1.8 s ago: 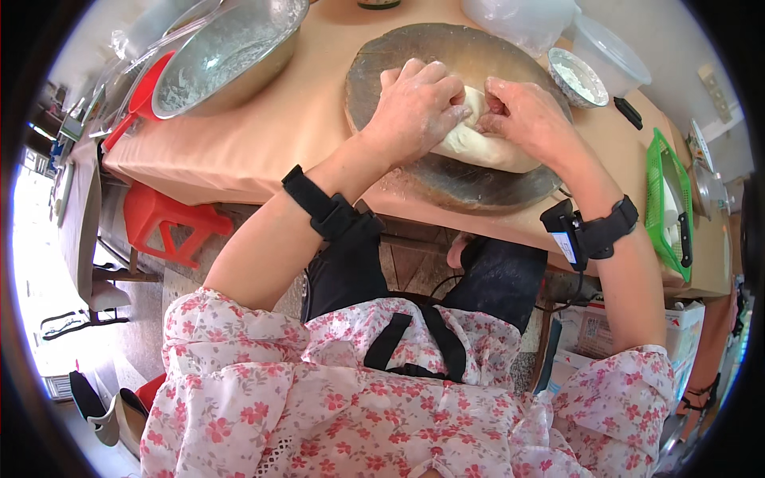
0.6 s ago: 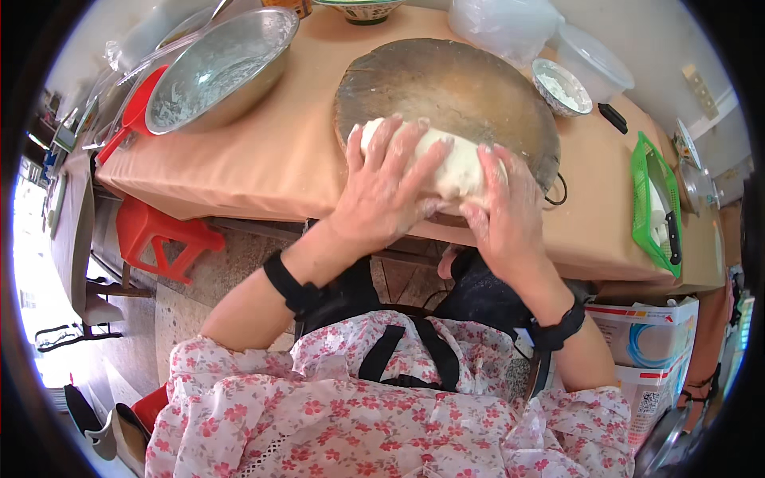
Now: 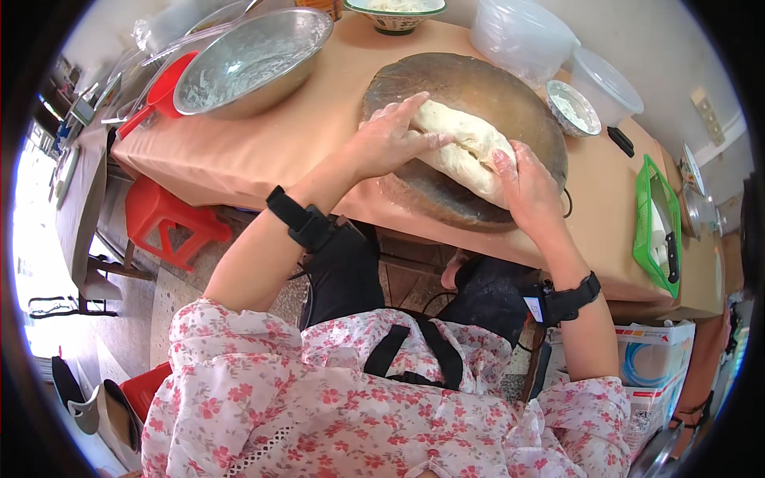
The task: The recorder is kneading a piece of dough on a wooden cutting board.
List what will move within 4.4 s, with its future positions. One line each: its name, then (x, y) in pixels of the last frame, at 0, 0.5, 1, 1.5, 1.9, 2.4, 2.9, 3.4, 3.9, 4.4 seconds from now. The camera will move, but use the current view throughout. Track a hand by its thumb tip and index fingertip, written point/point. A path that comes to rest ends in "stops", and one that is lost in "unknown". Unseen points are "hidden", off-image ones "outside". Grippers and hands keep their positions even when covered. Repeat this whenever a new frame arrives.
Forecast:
white dough: (464, 149) (478, 161) (463, 163) (468, 156) (473, 169) (468, 169) (462, 165) (466, 160) (468, 156) (470, 166)
left hand: (445, 145)/(421, 96) (454, 129)/(471, 86) (449, 120)/(431, 95) (471, 113)/(461, 75) (467, 131)/(489, 111) (445, 195)/(473, 164) (465, 196)/(464, 159) (446, 212)/(466, 152) (475, 224)/(485, 166) (460, 163)/(474, 118)
right hand: (498, 154)/(509, 145) (498, 171)/(499, 166) (518, 130)/(516, 149) (486, 122)/(486, 106) (505, 142)/(501, 105) (512, 187)/(494, 158) (501, 169)/(482, 144) (510, 165)/(501, 124) (483, 140)/(488, 122) (487, 176)/(488, 145)

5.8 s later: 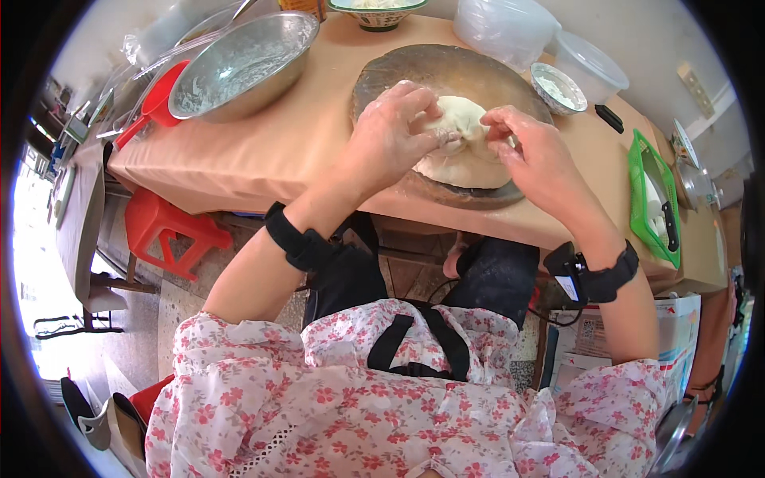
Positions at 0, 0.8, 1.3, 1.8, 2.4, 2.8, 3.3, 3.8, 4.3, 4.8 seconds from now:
white dough: (461, 143) (459, 136) (459, 134) (451, 151) (452, 136) (452, 132) (453, 126) (454, 131) (450, 135) (442, 132)
left hand: (448, 142)/(438, 106) (449, 118)/(450, 93) (447, 112)/(447, 95) (420, 168)/(452, 141) (435, 128)/(460, 103) (438, 118)/(452, 93) (434, 116)/(448, 90) (431, 123)/(445, 96) (428, 129)/(438, 101) (415, 127)/(428, 100)
right hand: (495, 148)/(491, 130) (477, 128)/(476, 120) (481, 120)/(484, 109) (480, 169)/(486, 145) (473, 135)/(478, 111) (471, 131)/(483, 113) (486, 134)/(487, 112) (488, 142)/(489, 119) (483, 148)/(484, 122) (475, 149)/(473, 123)

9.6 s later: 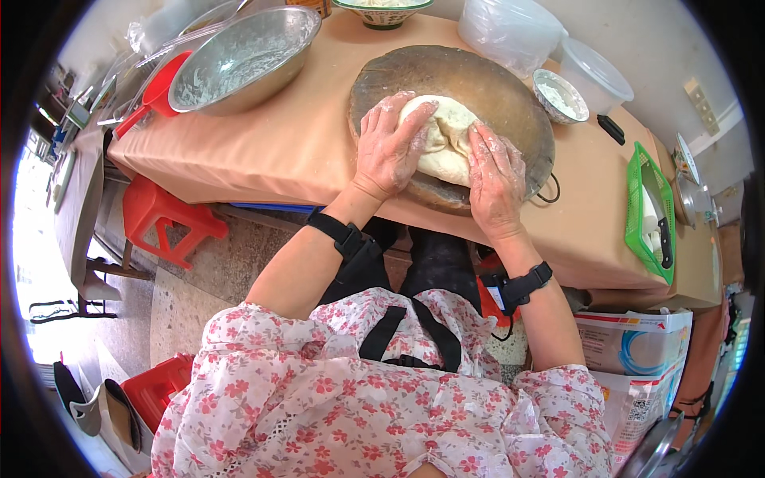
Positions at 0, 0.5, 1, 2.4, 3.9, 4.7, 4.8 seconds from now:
white dough: (441, 139) (442, 139) (449, 144) (443, 149) (439, 152) (454, 126) (452, 124)
left hand: (422, 133)/(433, 105) (417, 134)/(432, 105) (427, 146)/(453, 116) (451, 158)/(445, 133) (448, 182)/(445, 139) (464, 101)/(449, 92) (463, 99)/(447, 92)
right hand: (471, 157)/(472, 131) (477, 164)/(473, 135) (488, 153)/(488, 149) (478, 196)/(481, 141) (478, 171)/(486, 143) (478, 105)/(482, 101) (478, 103)/(482, 101)

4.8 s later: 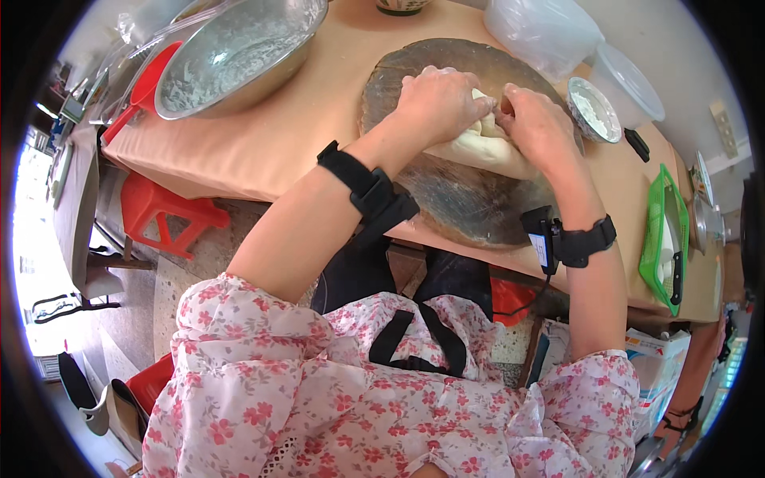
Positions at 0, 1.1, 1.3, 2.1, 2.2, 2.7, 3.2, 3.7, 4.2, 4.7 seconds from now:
white dough: (476, 134) (463, 182) (470, 163) (485, 172) (493, 177) (507, 170) stops
left hand: (491, 108)/(471, 95) (473, 198)/(473, 154) (478, 158)/(473, 127) (457, 190)/(467, 124) (476, 197)/(473, 130) (501, 218)/(494, 134) (490, 222)/(467, 129) (491, 234)/(477, 131) (504, 217)/(478, 125) (495, 171)/(470, 124)
right hand: (506, 113)/(511, 109) (470, 212)/(493, 164) (480, 175)/(494, 131) (511, 197)/(529, 156) (531, 194)/(545, 157) (555, 148)/(544, 140) (549, 165)/(555, 142) (515, 178)/(519, 158) (524, 123)/(528, 128) (544, 190)/(542, 162)

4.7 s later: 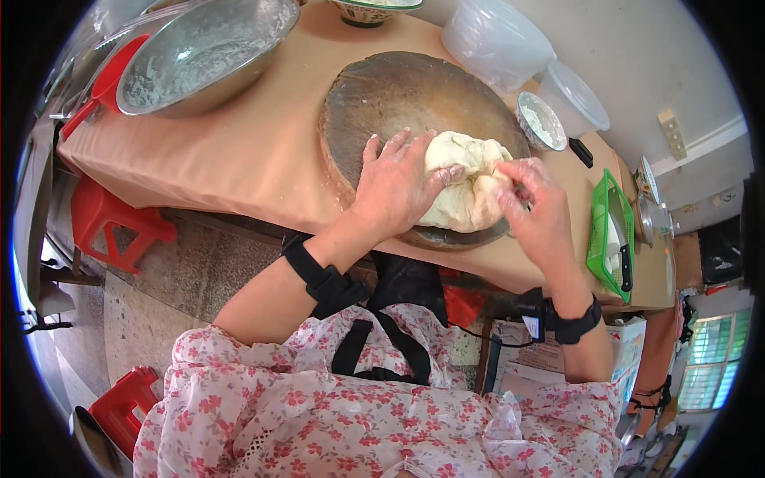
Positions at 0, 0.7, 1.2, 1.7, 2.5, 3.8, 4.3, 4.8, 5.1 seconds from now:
white dough: (461, 180) (460, 176) (448, 176) (445, 182) (440, 165) (441, 164) (452, 192) (449, 198) (450, 180)
left hand: (453, 177)/(429, 133) (452, 172)/(431, 135) (447, 144)/(438, 126) (453, 183)/(456, 130) (449, 149)/(440, 111) (458, 128)/(447, 125) (443, 185)/(457, 149) (430, 229)/(450, 173) (452, 178)/(452, 133)
right hand: (499, 194)/(497, 169) (483, 162)/(486, 128) (481, 181)/(485, 162) (461, 214)/(474, 171) (459, 166)/(469, 130) (474, 150)/(477, 132) (482, 214)/(487, 173) (487, 236)/(470, 209) (483, 190)/(474, 160)

